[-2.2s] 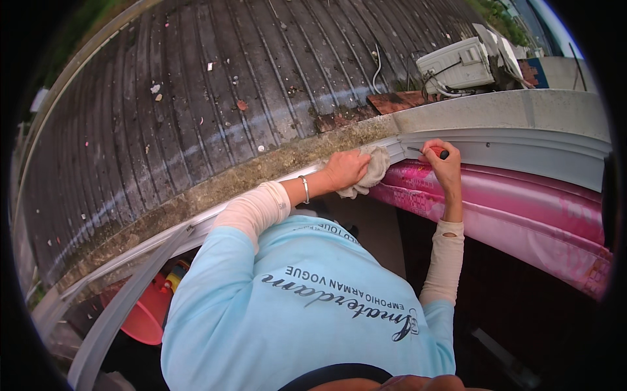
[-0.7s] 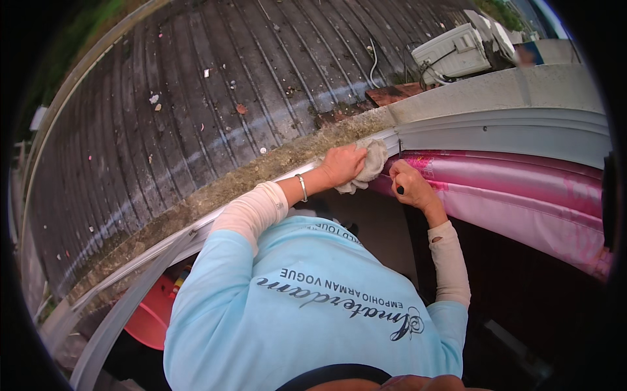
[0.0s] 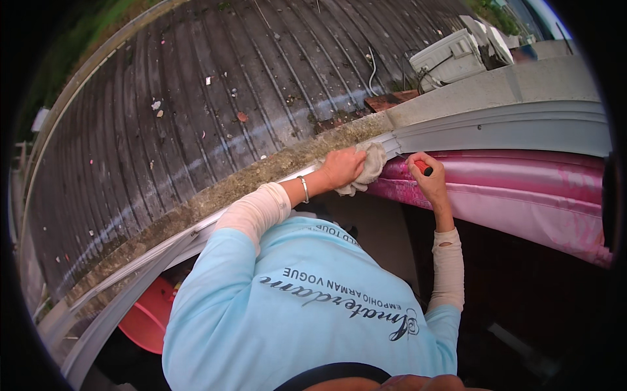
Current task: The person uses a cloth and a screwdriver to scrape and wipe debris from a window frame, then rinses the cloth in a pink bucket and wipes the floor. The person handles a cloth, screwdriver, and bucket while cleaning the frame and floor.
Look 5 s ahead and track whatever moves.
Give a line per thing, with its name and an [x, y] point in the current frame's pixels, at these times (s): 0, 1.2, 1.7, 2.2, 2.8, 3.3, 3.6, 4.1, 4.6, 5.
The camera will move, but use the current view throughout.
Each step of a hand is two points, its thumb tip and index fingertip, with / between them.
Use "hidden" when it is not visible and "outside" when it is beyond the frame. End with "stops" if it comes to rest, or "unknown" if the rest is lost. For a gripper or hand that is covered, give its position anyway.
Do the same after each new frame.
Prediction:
beige cleaning cloth: [367, 167] [367, 168] [363, 168] [359, 183] [364, 169] [357, 166] [356, 169] [354, 169] [360, 166] [360, 166]
red-handled screwdriver: [418, 165] [394, 173] [383, 161] [360, 146] [378, 167] [373, 168] [377, 163] [370, 162] [372, 171] [373, 170]
right hand: [410, 163]/[411, 163] [388, 174]/[392, 176] [375, 164]/[379, 163] [359, 151]/[360, 147] [370, 172]/[372, 170] [364, 170]/[368, 171] [368, 161]/[372, 161] [360, 160]/[364, 163] [361, 172]/[367, 175] [363, 171]/[368, 173]

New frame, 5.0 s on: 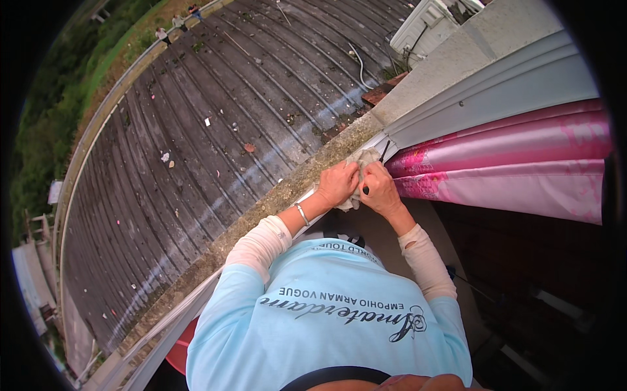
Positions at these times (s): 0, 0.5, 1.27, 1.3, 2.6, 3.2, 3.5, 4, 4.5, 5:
beige cleaning cloth: [360, 176] [361, 177] [339, 190] [338, 188] [345, 193] [285, 230] [264, 251] [288, 231] [363, 169] [291, 221]
red-handled screwdriver: [371, 178] [375, 179] [361, 153] [361, 154] [386, 178] [302, 214] [245, 230] [264, 195] [372, 139] [301, 245]
left hand: [357, 172]/[355, 171] [357, 172]/[355, 170] [358, 195]/[356, 190] [360, 197]/[359, 193] [350, 210]/[360, 197] [265, 239]/[261, 230] [250, 256]/[235, 248] [274, 227]/[274, 223] [352, 161]/[351, 159] [281, 228]/[275, 222]
right hand: [362, 181]/[367, 182] [367, 186]/[371, 186] [348, 155]/[348, 153] [351, 152]/[352, 149] [378, 181]/[380, 178] [301, 221]/[301, 223] [244, 238]/[247, 240] [266, 205]/[269, 206] [366, 145]/[367, 149] [304, 254]/[309, 250]

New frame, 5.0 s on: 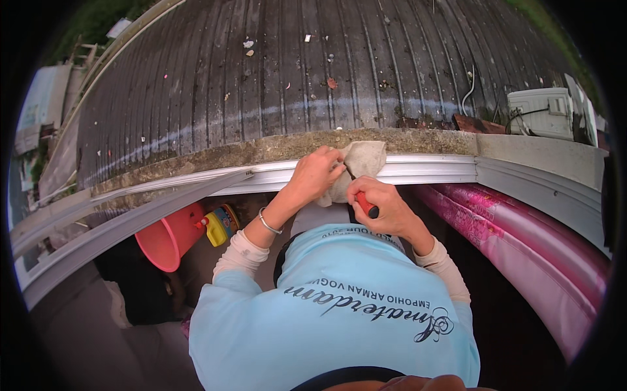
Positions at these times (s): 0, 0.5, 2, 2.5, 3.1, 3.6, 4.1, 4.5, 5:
beige cleaning cloth: [355, 168] [339, 169] [395, 168] [319, 172] [428, 171] [449, 162] [342, 174] [377, 174] [441, 176]
red-handled screwdriver: [361, 196] [307, 206] [409, 203] [316, 204] [433, 203] [477, 191] [409, 224] [442, 236] [480, 258]
left hand: [342, 168]/[339, 159] [319, 169]/[319, 165] [388, 171]/[389, 164] [294, 186]/[299, 172] [411, 176]/[415, 169] [456, 164]/[462, 161] [316, 192]/[331, 176] [363, 187]/[370, 175] [438, 174]/[436, 169]
right hand: [356, 207]/[365, 206] [304, 215]/[307, 214] [401, 201]/[410, 205] [314, 217]/[316, 213] [425, 203]/[431, 203] [469, 185]/[472, 185] [398, 227]/[403, 229] [432, 238]/[434, 237] [472, 255]/[472, 253]

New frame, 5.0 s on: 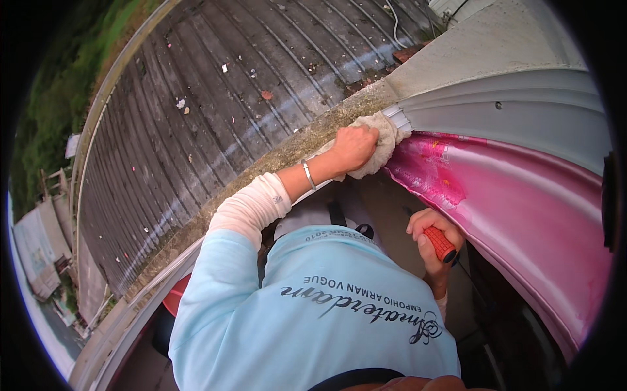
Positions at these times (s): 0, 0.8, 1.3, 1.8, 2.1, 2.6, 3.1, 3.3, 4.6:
beige cleaning cloth: [377, 144] [283, 197] [254, 216] [287, 192] [352, 148] [325, 169] [257, 213] [285, 195] [207, 288]
red-handled screwdriver: [432, 235] [368, 221] [307, 235] [360, 206] [398, 184] [376, 199] [311, 244] [313, 245] [384, 197]
left hand: [372, 144]/[368, 139] [266, 198]/[262, 200] [245, 221]/[235, 216] [280, 191]/[278, 189] [353, 145]/[350, 143] [302, 160]/[300, 156] [231, 214]/[229, 216] [263, 191]/[264, 192] [193, 311]/[171, 265]
right hand: [420, 236]/[419, 234] [371, 237]/[382, 229] [306, 248]/[325, 235] [359, 218]/[366, 214] [408, 204]/[409, 196] [384, 225]/[390, 206] [322, 259]/[323, 239] [315, 259]/[327, 241] [388, 208]/[385, 203]

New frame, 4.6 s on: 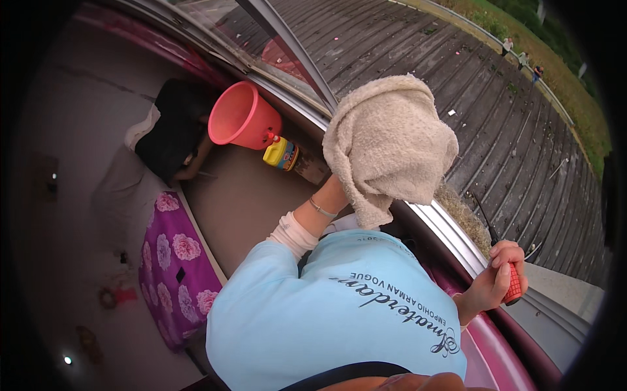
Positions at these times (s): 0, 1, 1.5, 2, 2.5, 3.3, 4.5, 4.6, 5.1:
beige cleaning cloth: [388, 145] [303, 122] [391, 186] [441, 228] [313, 147] [348, 157] [377, 197] stops
red-handled screwdriver: [505, 264] [406, 192] [467, 237] [487, 276] [411, 189] [419, 194] [336, 143] [334, 143] [328, 140]
left hand: [371, 129]/[395, 107] [323, 127]/[321, 114] [406, 196]/[406, 185] [446, 229]/[452, 226] [306, 136]/[310, 127] [353, 154]/[357, 151] [389, 198]/[396, 183] stops
right hand: [503, 268]/[495, 268] [401, 193]/[401, 200] [463, 237]/[463, 248] [486, 284]/[481, 283] [399, 191]/[422, 199] [413, 196]/[421, 206] [336, 153]/[345, 148] [335, 156]/[343, 150] [332, 151]/[332, 147]

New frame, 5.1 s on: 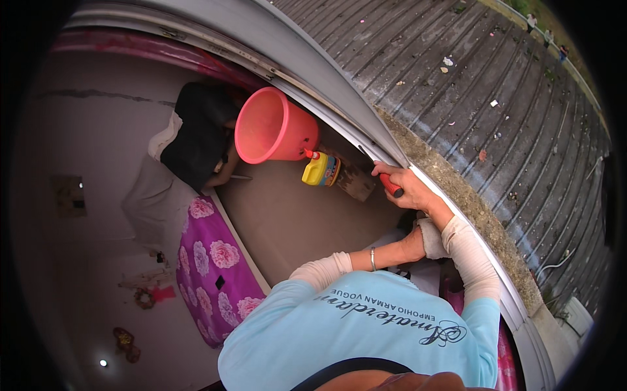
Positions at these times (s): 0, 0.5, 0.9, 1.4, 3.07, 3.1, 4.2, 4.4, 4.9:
red-handled screwdriver: [384, 176] [375, 171] [368, 162] [365, 160] [396, 186] [397, 185] [406, 191] [405, 190] [408, 199]
right hand: [389, 190]/[389, 186] [382, 186]/[383, 180] [371, 179]/[368, 170] [367, 172]/[361, 160] [397, 201]/[399, 194] [397, 201]/[399, 195] [408, 207]/[409, 200] [406, 205]/[408, 198] [411, 214]/[415, 209]

